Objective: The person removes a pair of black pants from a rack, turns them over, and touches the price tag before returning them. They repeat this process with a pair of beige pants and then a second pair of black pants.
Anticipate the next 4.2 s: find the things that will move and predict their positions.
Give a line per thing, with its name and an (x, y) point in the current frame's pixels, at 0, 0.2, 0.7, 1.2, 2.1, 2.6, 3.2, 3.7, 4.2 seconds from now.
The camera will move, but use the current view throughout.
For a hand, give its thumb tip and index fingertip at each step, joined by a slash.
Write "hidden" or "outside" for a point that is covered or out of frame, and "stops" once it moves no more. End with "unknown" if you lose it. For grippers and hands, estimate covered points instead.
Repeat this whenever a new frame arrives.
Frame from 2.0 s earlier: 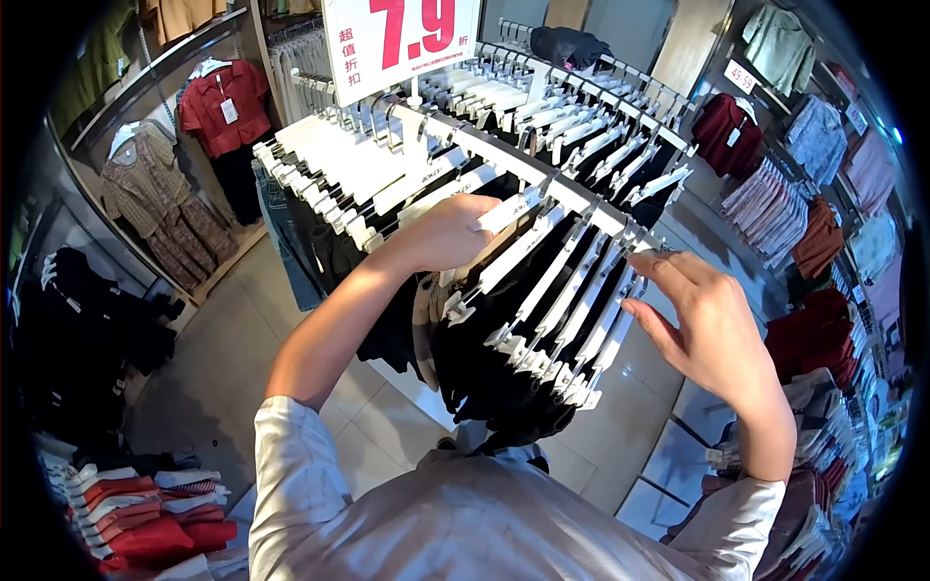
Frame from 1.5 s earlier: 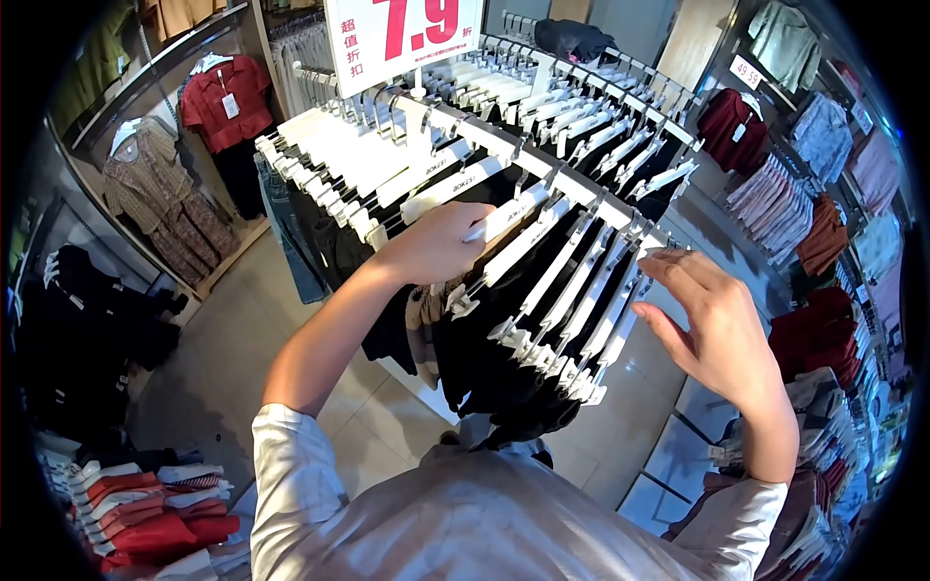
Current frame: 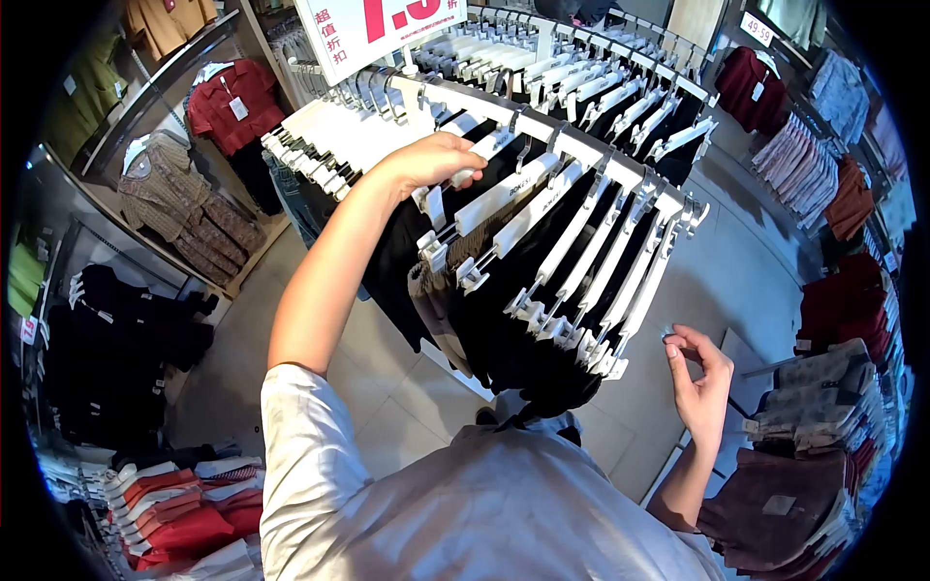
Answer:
black short pants on white clip hanger: (404, 254) (404, 271) (414, 375) (406, 452) (646, 450) (810, 414) (853, 402) (880, 434) hidden
left hand: (484, 162)/(479, 173) (465, 199)/(467, 207) (399, 390)/(399, 384) (375, 489)/(369, 484) (658, 477)/(653, 476) (767, 404)/(759, 350) (776, 372)/(768, 362) (816, 374)/(825, 354) (816, 413)/(822, 396)
right hand: (674, 346)/(679, 330) (675, 351)/(680, 332) (668, 338)/(670, 322) (626, 337)/(624, 312) (684, 458)/(694, 431) (834, 375)/(849, 364) unknown

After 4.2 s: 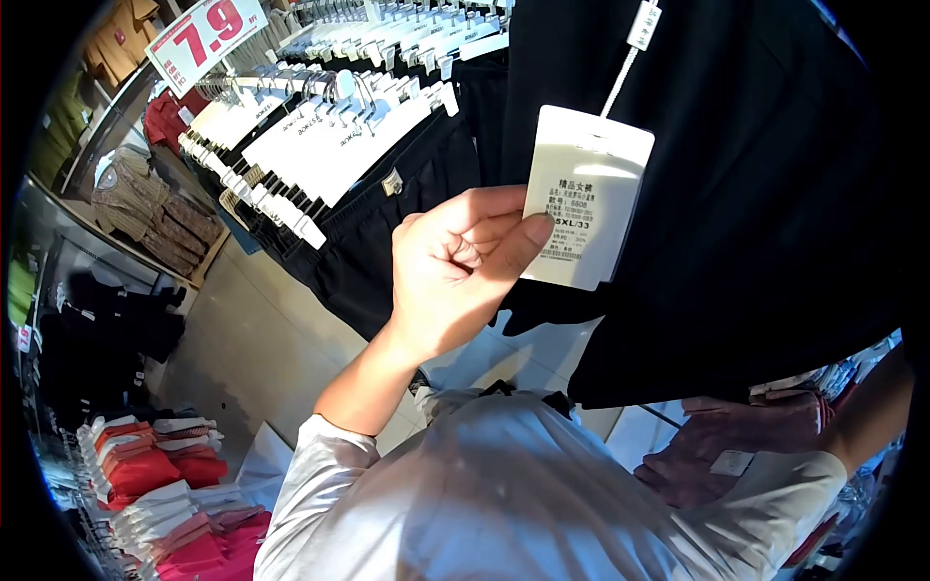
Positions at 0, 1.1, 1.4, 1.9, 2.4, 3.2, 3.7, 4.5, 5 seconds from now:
black short pants on white clip hanger: (697, 203) (701, 150) (692, 179) (598, 296) (552, 292) (539, 297) (545, 281) (537, 288) (537, 267)
left hand: (537, 233)/(538, 201) (540, 265)/(559, 251) (521, 272)/(532, 273) (550, 203)/(578, 211) (502, 200)/(534, 214) (517, 242)/(522, 249) (529, 309)/(531, 272) (565, 317)/(567, 283) (549, 298)/(551, 268)

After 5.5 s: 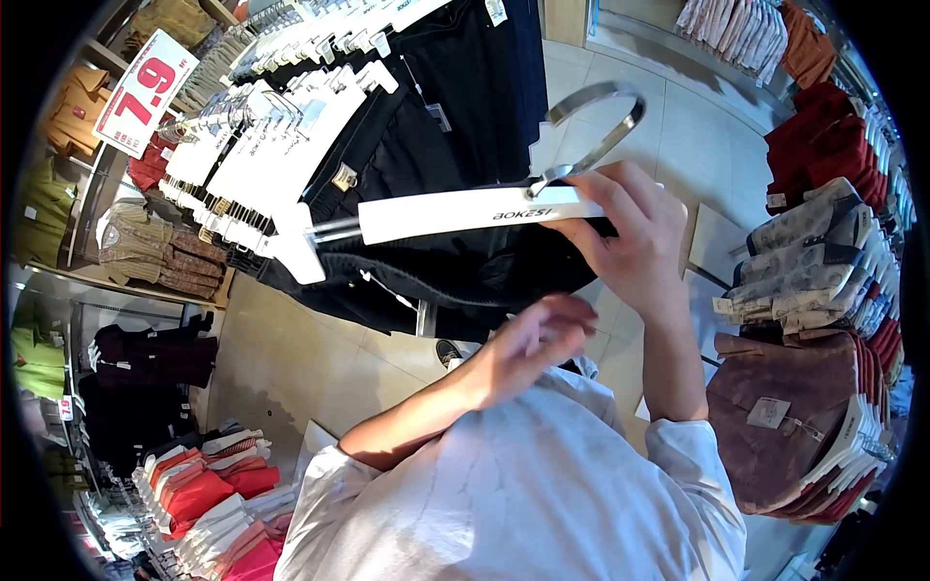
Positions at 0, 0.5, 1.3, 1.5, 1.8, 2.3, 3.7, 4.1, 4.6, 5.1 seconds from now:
black short pants on white clip hanger: (472, 276) (527, 302) (555, 285) (555, 287) (568, 282) (565, 294) stops
left hand: (563, 321)/(579, 298) (494, 333)/(471, 277) (519, 299)/(520, 284) (521, 302)/(523, 279) (520, 305)/(526, 282) (523, 321)/(529, 297) (533, 334)/(537, 308) stops
right hand: (560, 214)/(575, 179) (537, 279)/(517, 240) (594, 244)/(595, 213) (593, 239)/(587, 221) (597, 224)/(586, 218) (577, 244)/(586, 229) (582, 245)/(584, 238) (580, 252)/(591, 240) (596, 252)/(596, 239) (591, 251)/(595, 240)

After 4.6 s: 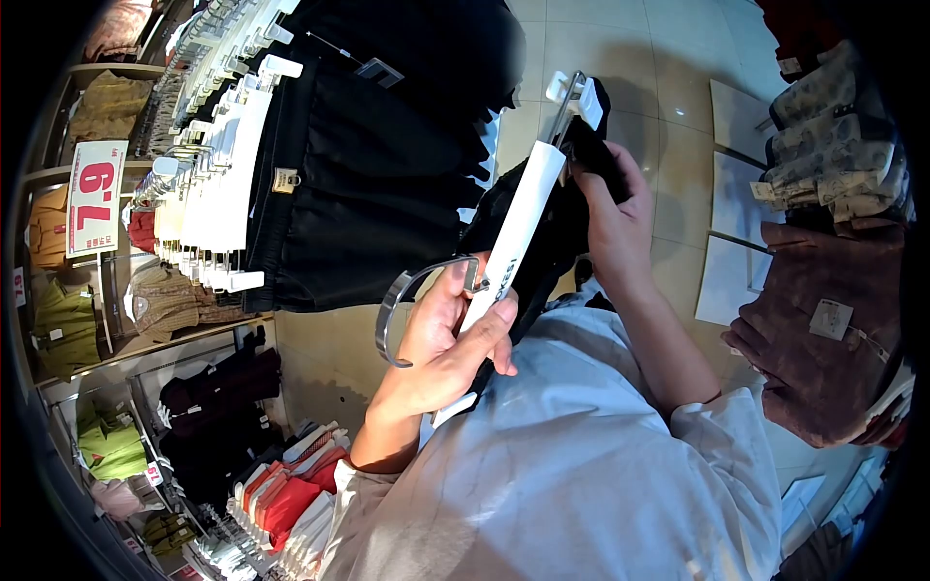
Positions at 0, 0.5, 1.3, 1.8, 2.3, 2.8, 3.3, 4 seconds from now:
black short pants on white clip hanger: (552, 240) (549, 240) (546, 245) (526, 255) (534, 245) (542, 251) (528, 222) (489, 248)
left hand: (506, 308)/(506, 266) (507, 310)/(507, 264) (506, 310)/(505, 267) (493, 300)/(492, 260) (508, 287)/(505, 255) (526, 283)/(530, 255) (517, 302)/(515, 263) (390, 269)/(313, 251)
right hand: (576, 168)/(574, 151) (570, 169)/(575, 152) (564, 186)/(578, 154) (545, 221)/(544, 185) (563, 201)/(563, 168) (568, 227)/(565, 212) (613, 190)/(606, 128) (597, 183)/(597, 166)

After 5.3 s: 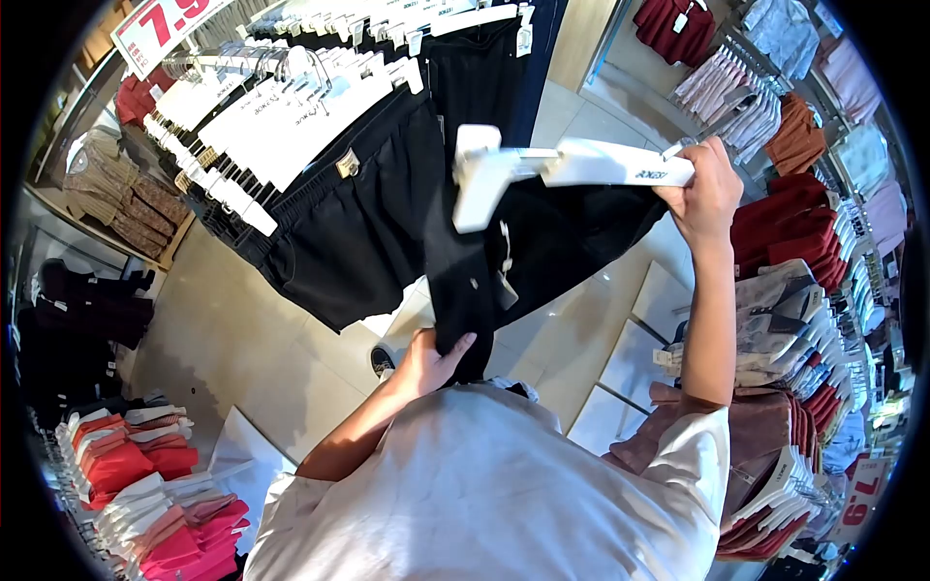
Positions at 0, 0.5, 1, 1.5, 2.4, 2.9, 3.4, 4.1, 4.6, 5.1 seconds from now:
black short pants on white clip hanger: (538, 247) (686, 298) (648, 291) (590, 333) (460, 313) (302, 330) (316, 334) (463, 363) (345, 374) (279, 394)
left hand: (472, 334)/(464, 333) (503, 396)/(520, 380) (518, 347)/(525, 329) (553, 328)/(542, 275) (455, 331)/(452, 307) (294, 364)/(306, 348) (300, 355)/(331, 345) (414, 374)/(435, 371) (328, 386)/(351, 401) (289, 410)/(292, 390)
right hand: (646, 170)/(681, 158) (728, 106)/(722, 108) (666, 89)/(651, 92) (575, 169)/(556, 171) (520, 176)/(497, 177) (297, 190)/(266, 207) (309, 213)/(281, 228) (418, 245)/(390, 247) (317, 257)/(290, 264) (215, 315)/(207, 303)

